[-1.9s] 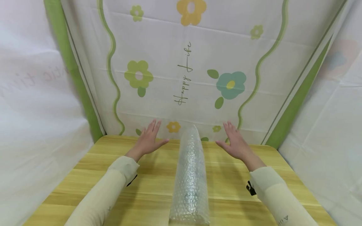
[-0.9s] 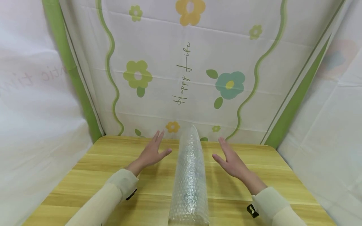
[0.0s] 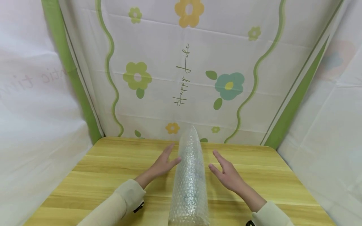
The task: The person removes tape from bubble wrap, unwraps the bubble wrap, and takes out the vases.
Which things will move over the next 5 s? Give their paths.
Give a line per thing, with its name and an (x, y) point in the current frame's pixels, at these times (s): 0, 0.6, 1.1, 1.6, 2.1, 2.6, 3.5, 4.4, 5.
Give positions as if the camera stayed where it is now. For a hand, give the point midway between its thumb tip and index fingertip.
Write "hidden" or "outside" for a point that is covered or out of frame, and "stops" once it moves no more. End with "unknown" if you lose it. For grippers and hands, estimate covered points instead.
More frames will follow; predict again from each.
left hand: (177, 152) (181, 153) (182, 152) (183, 153) (187, 155) stops
right hand: (212, 159) (207, 165) (203, 169) (199, 170) (198, 172) (198, 172) (199, 173) (200, 171) (200, 170)

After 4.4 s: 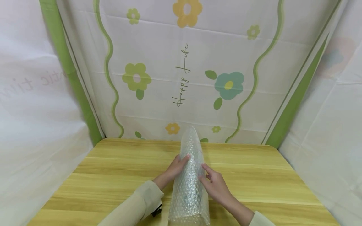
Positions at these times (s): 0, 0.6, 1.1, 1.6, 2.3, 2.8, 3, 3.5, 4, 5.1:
right hand: (200, 171) (200, 170) (202, 160) (197, 159) (197, 160) (198, 161) stops

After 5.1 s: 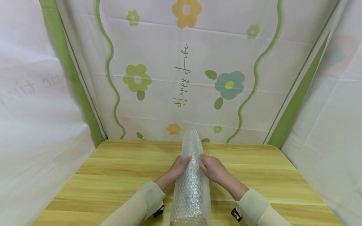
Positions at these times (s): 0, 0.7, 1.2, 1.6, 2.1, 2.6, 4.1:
right hand: (201, 159) (201, 159) (202, 157) (202, 152) (199, 147) (197, 149) (200, 153)

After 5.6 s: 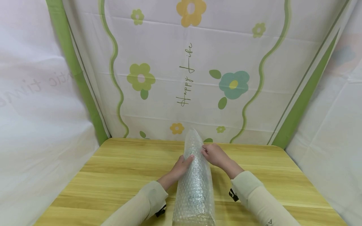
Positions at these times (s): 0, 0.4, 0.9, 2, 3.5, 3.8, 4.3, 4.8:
right hand: (202, 153) (203, 153) (202, 151) (206, 144) (200, 143) (201, 144) (202, 149) (200, 148)

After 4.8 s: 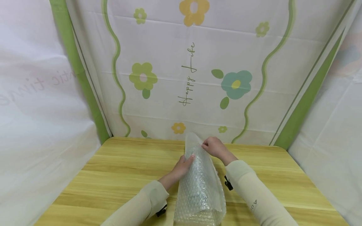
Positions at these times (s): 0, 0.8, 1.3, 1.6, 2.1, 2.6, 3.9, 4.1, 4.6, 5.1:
right hand: (202, 148) (203, 147) (205, 148) (206, 148) (204, 147) (204, 147) (216, 154) (218, 156) (223, 161) (225, 164)

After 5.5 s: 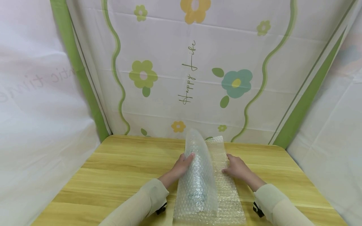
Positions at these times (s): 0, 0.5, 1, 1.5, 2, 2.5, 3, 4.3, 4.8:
left hand: (191, 155) (191, 155) (191, 155) (191, 155) (193, 155) (192, 155) (190, 153) (202, 156) (202, 160)
right hand: (226, 164) (226, 165) (221, 167) (219, 173) stops

